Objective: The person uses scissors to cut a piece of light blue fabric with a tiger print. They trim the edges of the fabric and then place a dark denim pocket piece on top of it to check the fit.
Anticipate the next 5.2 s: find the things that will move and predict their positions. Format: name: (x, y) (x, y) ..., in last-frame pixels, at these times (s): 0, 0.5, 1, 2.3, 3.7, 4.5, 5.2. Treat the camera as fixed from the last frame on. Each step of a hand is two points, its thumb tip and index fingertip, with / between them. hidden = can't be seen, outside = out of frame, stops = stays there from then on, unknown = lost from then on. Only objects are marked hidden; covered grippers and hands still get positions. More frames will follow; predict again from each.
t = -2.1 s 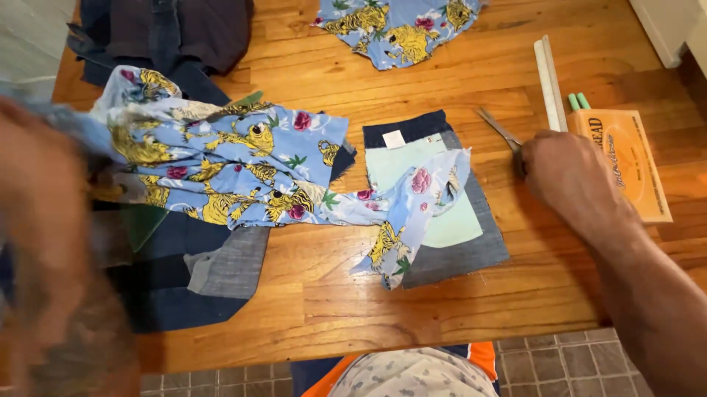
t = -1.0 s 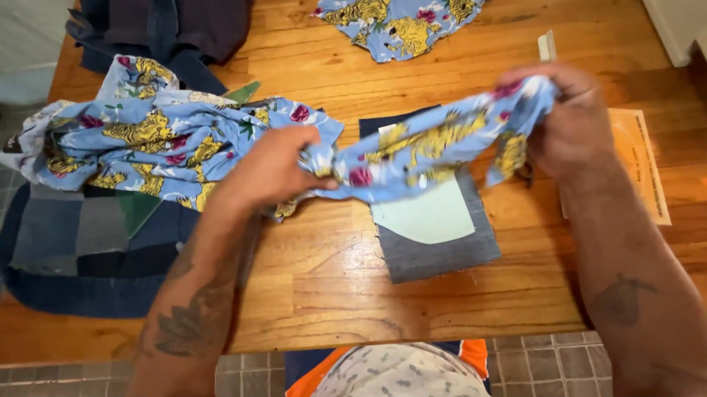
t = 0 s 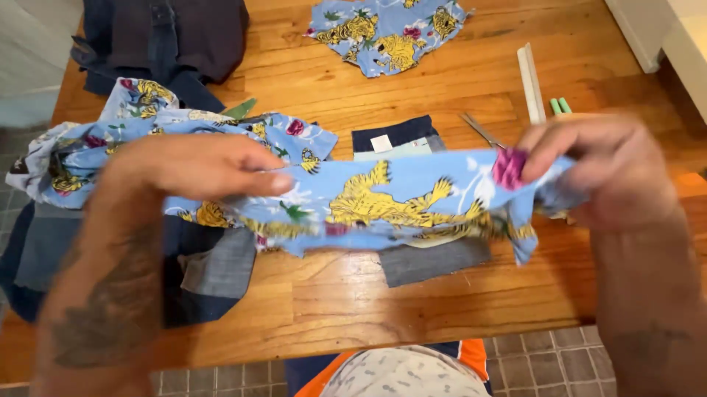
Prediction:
long strip of blue tiger-print fabric: (381, 201) (289, 181) (403, 183) (402, 173) (403, 177) (402, 161) (399, 178)
left hand: (286, 176)/(248, 190) (154, 58)/(145, 31) unknown
right hand: (598, 166)/(526, 180) (434, 286)/(431, 283) (459, 260)/(455, 248) (465, 234)/(478, 204) (460, 264)/(457, 252) (413, 193)/(406, 173) (415, 199)/(452, 149)

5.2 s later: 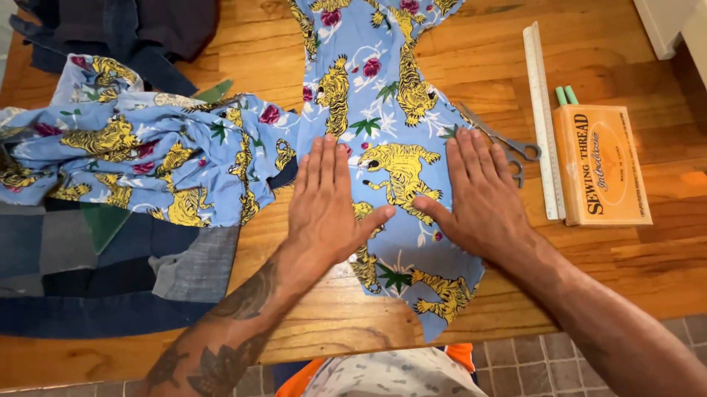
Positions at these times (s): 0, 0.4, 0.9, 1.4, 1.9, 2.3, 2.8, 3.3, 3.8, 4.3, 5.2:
long strip of blue tiger-print fabric: (392, 171) (393, 164) (389, 168) (402, 178) (391, 176) (406, 162) (433, 113) (374, 123) (364, 129) (372, 129) (371, 138)
dark denim pocket piece: hidden hidden hidden hidden hidden hidden (450, 187) (392, 226) (384, 232) (393, 227) (395, 254)
left hand: (397, 207)/(342, 149) (397, 180)/(381, 128) (397, 189)/(346, 121) (374, 99)/(396, 84) (400, 122)/(423, 122) (407, 93)/(416, 81) (385, 108)/(389, 107) (292, 135)/(311, 151) (345, 206)/(329, 168) (399, 343)/(399, 339) (318, 172)/(288, 166)
right hand: (410, 199)/(451, 143) (369, 168)/(371, 124) (399, 161)/(435, 106) (421, 111)/(439, 107) (416, 228)/(461, 218) (451, 223)/(464, 228) (439, 272)/(453, 242) (366, 352)/(375, 306) (398, 260)/(394, 211) (453, 280)/(454, 261) (443, 168)/(437, 154)

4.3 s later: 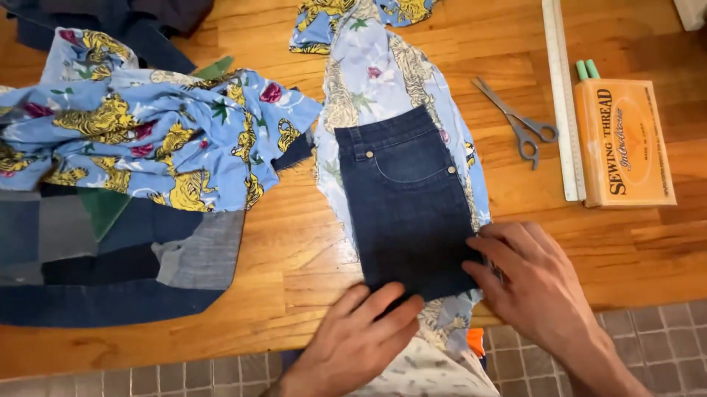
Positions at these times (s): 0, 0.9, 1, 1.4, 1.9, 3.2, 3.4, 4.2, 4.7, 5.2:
dark denim pocket piece: (407, 207) (411, 235) (411, 235) (411, 235) (411, 235) (382, 223) stops
left hand: (412, 328)/(412, 323) (323, 153)/(292, 148) (323, 146)/(299, 145) (295, 143)/(286, 149) (310, 153)/(291, 156) (323, 162)/(337, 154) (322, 162)/(341, 150) (310, 161)/(329, 137) (324, 208)/(327, 163) (317, 219)/(308, 145)
right hand: (467, 262)/(468, 243) (455, 146)/(449, 132) (439, 130)/(428, 113) (439, 107)/(446, 88) (436, 121)/(451, 113) (423, 134)/(425, 128) (415, 137)/(419, 122) (430, 128)/(432, 113) (425, 256)/(434, 212) (433, 283)/(448, 208)

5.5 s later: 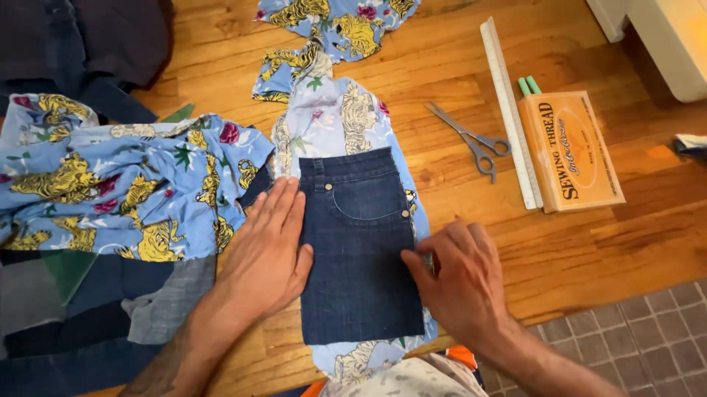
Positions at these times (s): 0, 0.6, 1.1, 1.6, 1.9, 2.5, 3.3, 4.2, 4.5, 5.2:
left hand: (308, 247)/(302, 193) (326, 270)/(300, 191) (324, 302)/(296, 189) (326, 297)/(290, 181) (384, 183)/(374, 158) (377, 163)/(373, 156) (375, 159)/(378, 158) (371, 156)/(374, 155) (369, 154)/(373, 152) (390, 162)/(390, 159)
right hand: (404, 255)/(420, 252) (404, 246)/(413, 249) (405, 268)/(412, 245) (411, 325)/(420, 277) (415, 351)/(424, 337) (423, 345)/(421, 329) (417, 353)/(411, 337) (425, 364)/(410, 346) (427, 360)/(418, 345) (434, 355)/(424, 340)

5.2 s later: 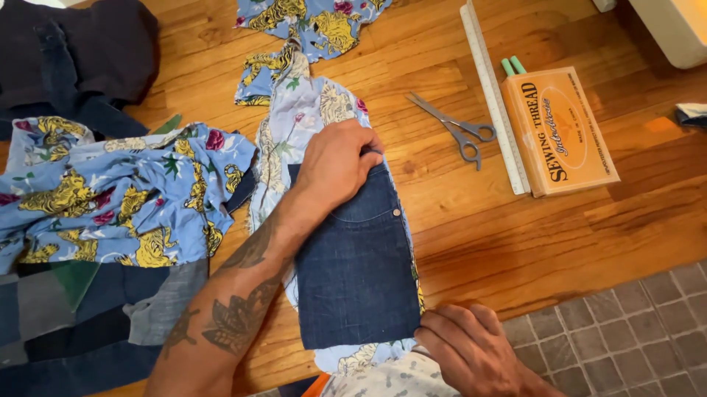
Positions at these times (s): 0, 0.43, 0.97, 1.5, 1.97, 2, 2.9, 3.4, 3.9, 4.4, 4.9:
left hand: (378, 156)/(378, 152) (383, 150)/(382, 150) (384, 154)/(380, 150) (384, 153)/(381, 148) (367, 181)/(360, 161) (371, 190)/(363, 165) (400, 261)/(369, 161) (393, 209)/(402, 182) (399, 212)/(391, 206) (388, 210)/(403, 194) (379, 190)/(386, 186)
right hand: (426, 346)/(417, 331) (420, 343)/(421, 334) (426, 348)/(420, 332) (432, 339)/(423, 328) (423, 314)/(423, 302) (418, 312)/(419, 294) (397, 285)/(394, 236) (397, 290)/(400, 241) (397, 290)/(405, 247) (402, 275)/(416, 241) (397, 253)/(403, 250)

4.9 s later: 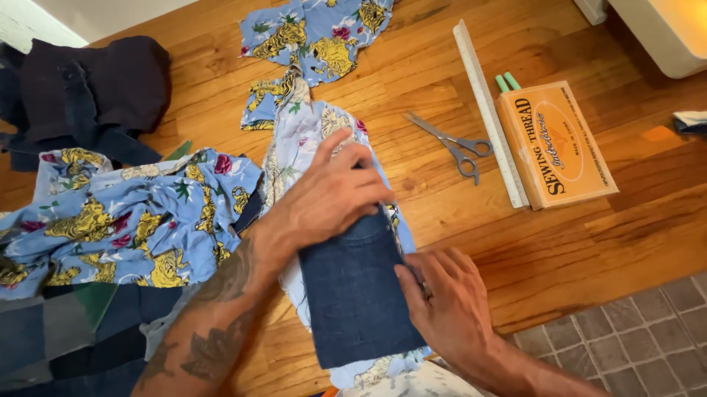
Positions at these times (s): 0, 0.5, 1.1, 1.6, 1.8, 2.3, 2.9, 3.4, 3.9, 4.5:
dark denim pocket piece: (359, 270) (343, 266) (307, 232) (356, 253) (354, 246) (356, 241) (358, 238) (359, 241) (359, 240) (356, 254)
left hand: (379, 208)/(385, 205) (336, 190)/(339, 190) (199, 274)/(201, 279) (290, 314)/(294, 303) (286, 302)/(287, 299) (296, 285)/(275, 296) (297, 291)/(282, 292) (299, 300)/(285, 297) (303, 298)/(279, 301) (301, 331)/(292, 316)
right hand: (398, 270)/(403, 266) (392, 296)/(388, 269) (455, 254)/(460, 260) (454, 273)/(457, 269) (453, 256)/(460, 257) (446, 246)/(469, 259) (448, 251)/(466, 253) (450, 253)/(469, 255) (450, 257)/(468, 255) (465, 265)/(479, 266)

